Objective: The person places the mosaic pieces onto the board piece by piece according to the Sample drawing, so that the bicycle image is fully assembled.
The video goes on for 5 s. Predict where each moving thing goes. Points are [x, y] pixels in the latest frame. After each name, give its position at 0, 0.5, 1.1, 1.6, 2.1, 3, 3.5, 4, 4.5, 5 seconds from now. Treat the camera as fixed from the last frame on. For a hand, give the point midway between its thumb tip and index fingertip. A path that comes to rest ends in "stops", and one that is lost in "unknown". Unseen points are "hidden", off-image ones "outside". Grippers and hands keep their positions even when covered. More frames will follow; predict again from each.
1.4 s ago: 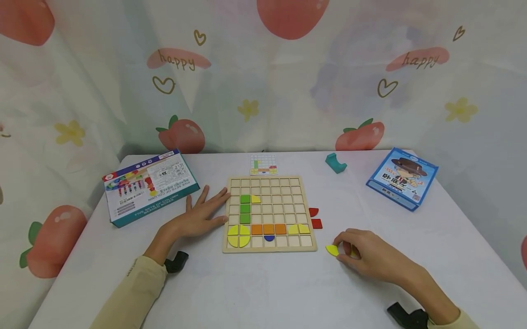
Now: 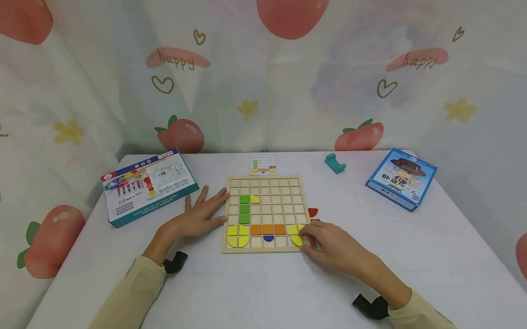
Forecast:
right hand: [309, 244] [307, 242] [306, 243] [306, 243] [308, 242] [341, 241] [355, 241] [359, 251] stops

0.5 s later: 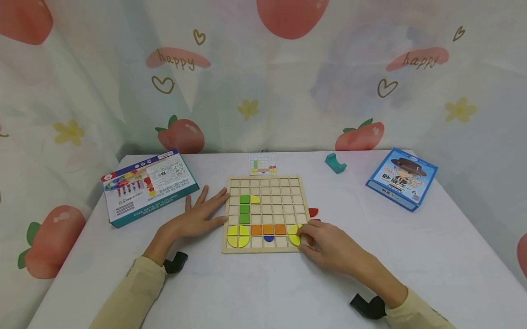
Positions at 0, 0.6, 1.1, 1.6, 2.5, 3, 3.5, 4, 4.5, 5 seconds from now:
right hand: [307, 243] [306, 243] [307, 243] [309, 242] [341, 241] [356, 241] [360, 251] [361, 254] [360, 254] [353, 253]

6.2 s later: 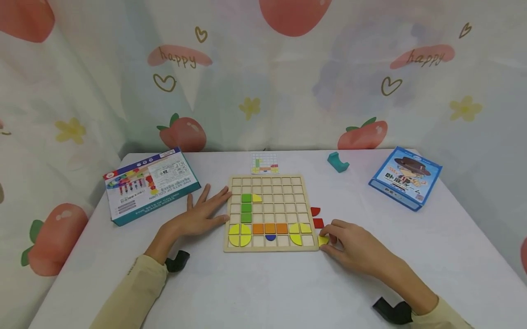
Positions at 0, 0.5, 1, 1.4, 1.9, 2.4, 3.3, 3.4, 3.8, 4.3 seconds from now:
yellow quarter-circle tile: [323, 240] [317, 238] [309, 239] stops
right hand: [328, 244] [324, 241] [316, 242] [314, 241] [314, 241] [322, 230] [330, 226] [330, 226] [332, 225] [330, 222]

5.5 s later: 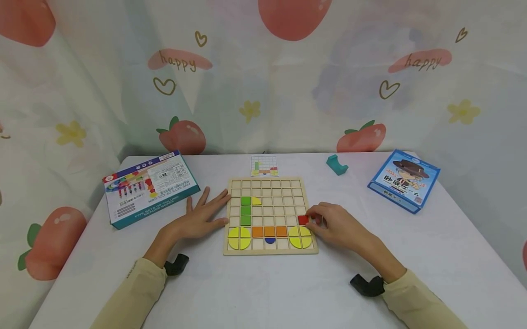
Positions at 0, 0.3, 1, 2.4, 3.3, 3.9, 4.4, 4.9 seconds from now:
right hand: [315, 222] [315, 223] [316, 222] [322, 216] [326, 220] stops

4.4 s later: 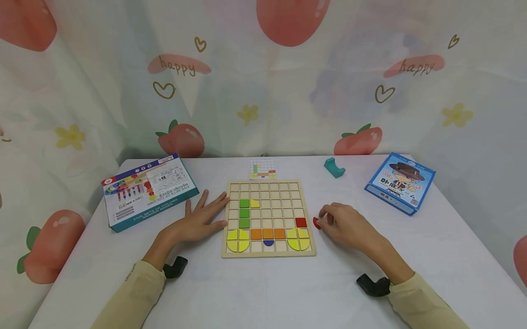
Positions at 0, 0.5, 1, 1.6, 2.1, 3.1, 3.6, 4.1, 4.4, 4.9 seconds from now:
red quarter-circle tile: [316, 222] [317, 223] [316, 222] [316, 221] [312, 219] [295, 222] [291, 222] [290, 223] [290, 223] hidden
right hand: [327, 222] [326, 223] [327, 223] [328, 223] [323, 221] [305, 222] stops

